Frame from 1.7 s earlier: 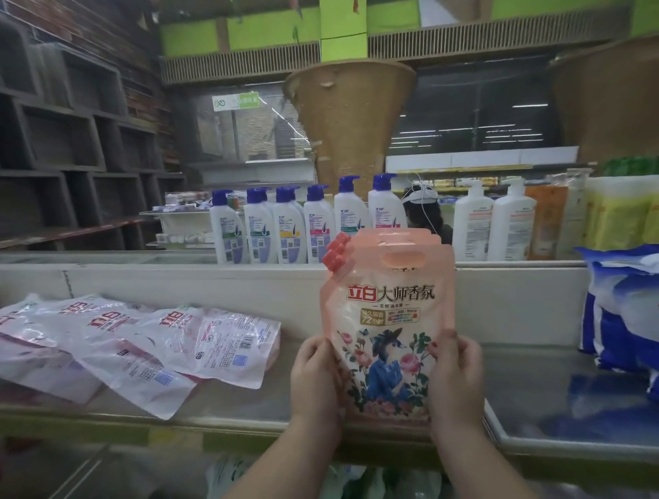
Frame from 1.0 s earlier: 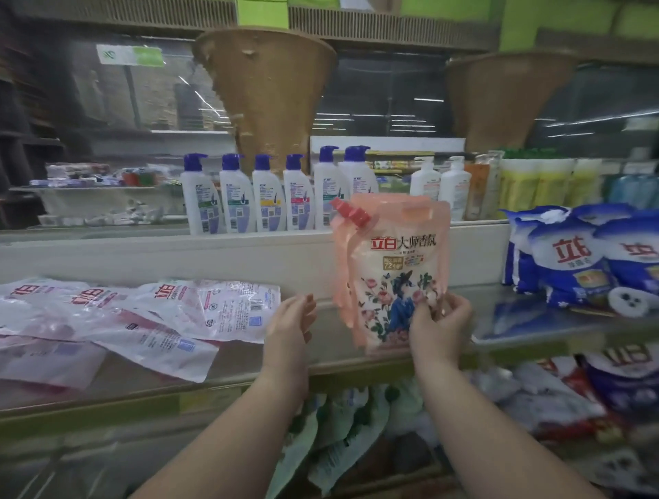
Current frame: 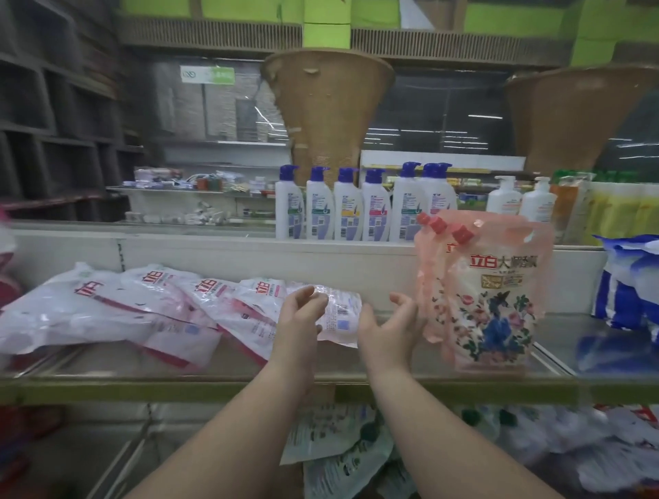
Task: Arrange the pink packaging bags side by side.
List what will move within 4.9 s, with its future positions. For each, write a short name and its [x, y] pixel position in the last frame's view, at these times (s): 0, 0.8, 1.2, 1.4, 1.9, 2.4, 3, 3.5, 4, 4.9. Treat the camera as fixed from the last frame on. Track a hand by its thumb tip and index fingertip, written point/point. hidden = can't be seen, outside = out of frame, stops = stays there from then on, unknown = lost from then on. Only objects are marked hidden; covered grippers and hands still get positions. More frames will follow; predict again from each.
pink spouted detergent pouch: [314, 309] [314, 309] [314, 309] [318, 310] [304, 293] [338, 277] [350, 273] stops
left hand: [327, 294]/[320, 285] [278, 291]/[257, 267] [278, 302]/[255, 274] [276, 303]/[258, 274] [282, 286]/[261, 272] [313, 283]/[298, 270] [327, 274]/[312, 266] [313, 242]/[317, 242] [329, 233]/[343, 247] [321, 268]/[336, 271]
right hand: [368, 306]/[391, 295] [255, 316]/[269, 285] [254, 320]/[246, 319] [257, 320]/[249, 308] [301, 270]/[297, 287] [364, 235]/[351, 252] [353, 279]/[364, 275] [359, 280]/[359, 285] [369, 276]/[365, 281] [387, 274]/[386, 288]

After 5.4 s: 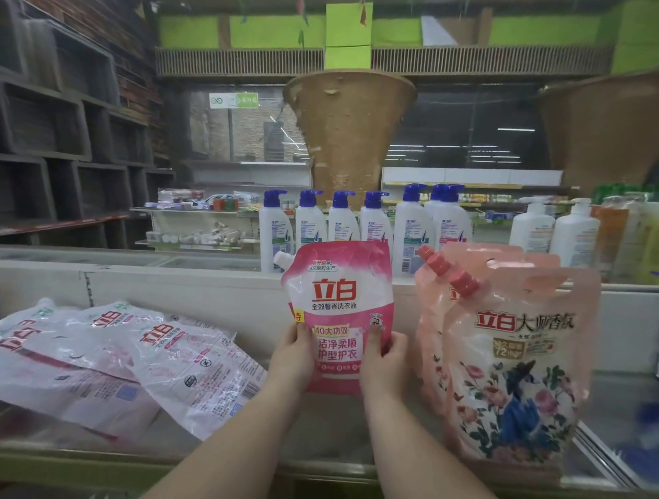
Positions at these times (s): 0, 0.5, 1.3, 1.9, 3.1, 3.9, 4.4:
left hand: [300, 319]/[317, 322] [302, 307]/[321, 310] [306, 303]/[317, 312] [296, 304]/[301, 319] [217, 333]/[226, 373] [156, 409]/[157, 405] [131, 400]/[151, 382]
right hand: [376, 322]/[377, 340] [383, 310]/[380, 325] [381, 310]/[379, 324] [375, 313]/[373, 324] [293, 334]/[290, 329] [177, 396]/[196, 379] [154, 413]/[195, 368]

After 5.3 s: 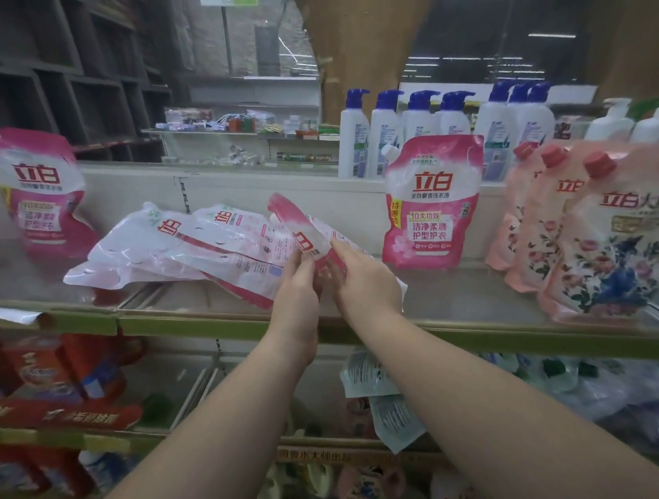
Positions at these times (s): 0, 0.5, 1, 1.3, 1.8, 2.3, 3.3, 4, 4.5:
pink spouted detergent pouch: [321, 242] [347, 223] [384, 221] [391, 222] [395, 220] [393, 224] [394, 222] [423, 207] [451, 216]
left hand: [313, 252]/[319, 239] [326, 245]/[340, 247] [339, 229]/[354, 234] [347, 229]/[361, 236] [346, 229]/[362, 237] [349, 235]/[362, 242] [345, 232]/[360, 241] [370, 217]/[388, 226] [399, 224]/[415, 233]
right hand: [330, 256]/[332, 237] [376, 230]/[370, 238] [416, 226]/[408, 230] [424, 223]/[413, 229] [434, 210]/[420, 221] [430, 218]/[421, 231] [430, 217]/[420, 228] [461, 200]/[444, 214] [495, 204]/[474, 222]

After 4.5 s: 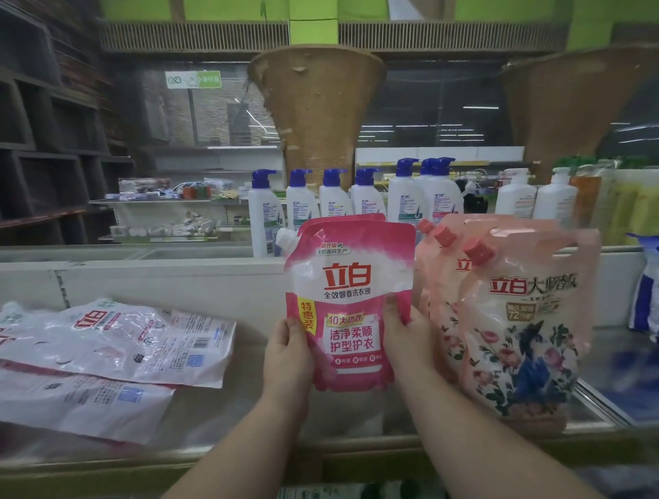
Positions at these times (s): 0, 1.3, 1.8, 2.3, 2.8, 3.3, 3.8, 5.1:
left hand: [295, 316]/[315, 324] [293, 316]/[312, 322] [295, 316]/[313, 322] [294, 317]/[315, 324] [259, 336]/[276, 327] [183, 398]/[207, 394] [66, 442]/[94, 433] [44, 360]/[92, 340]
right hand: [393, 289]/[378, 308] [387, 295]/[375, 313] [389, 294]/[377, 312] [387, 295]/[377, 313] [399, 316]/[402, 332] [324, 364]/[347, 366] [234, 390]/[262, 386] [76, 366]/[114, 324]

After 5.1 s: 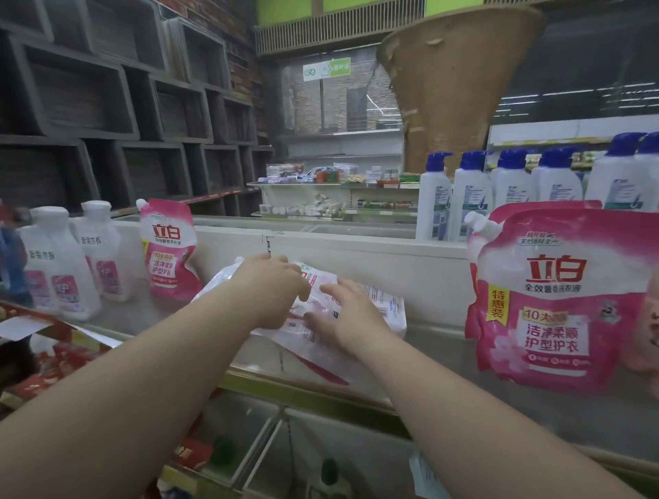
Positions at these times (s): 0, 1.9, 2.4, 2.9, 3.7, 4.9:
pink spouted detergent pouch: [345, 300] [348, 273] [362, 280] [378, 278] [404, 274] [400, 274]
left hand: [287, 302]/[311, 294] [318, 235]/[313, 213] [325, 262]/[341, 250] [343, 273]/[362, 262] [355, 259]/[370, 262] [353, 283]/[367, 271]
right hand: [305, 311]/[321, 283] [354, 261]/[342, 257] [364, 266]/[353, 266] [384, 273]/[369, 276] [425, 262]/[413, 271] [414, 278]/[419, 271]

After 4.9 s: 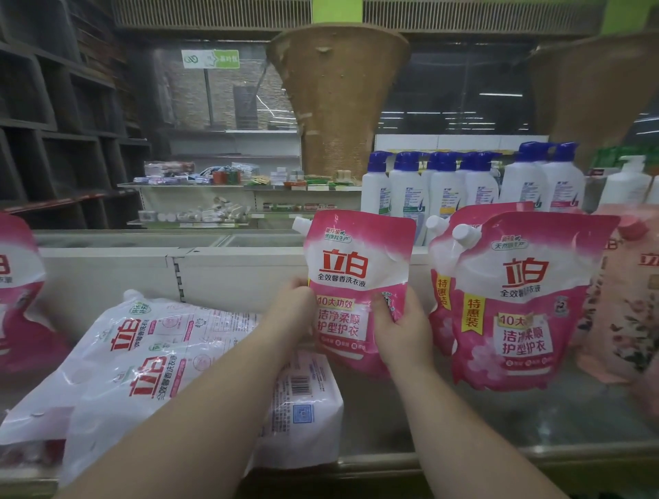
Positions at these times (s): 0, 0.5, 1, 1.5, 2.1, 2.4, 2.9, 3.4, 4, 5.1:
pink spouted detergent pouch: [206, 401] [206, 401] [206, 401] [206, 401] [206, 401] [206, 401] [206, 401] [206, 401] [206, 401] [190, 466]
left hand: [309, 309]/[323, 291] [314, 324]/[336, 293] [308, 302]/[330, 284] [310, 314]/[327, 310] [306, 306]/[321, 298] [303, 315]/[320, 304] [300, 317]/[315, 301] [305, 320]/[311, 310] [289, 288]/[296, 297] [308, 329]/[308, 329]
right hand: [379, 293]/[382, 284] [388, 278]/[386, 295] [389, 272]/[387, 295] [393, 276]/[391, 302] [408, 279]/[400, 303] [414, 276]/[402, 299] [412, 275]/[399, 298] [419, 281]/[400, 293] [365, 292]/[366, 279] outside/[230, 455]

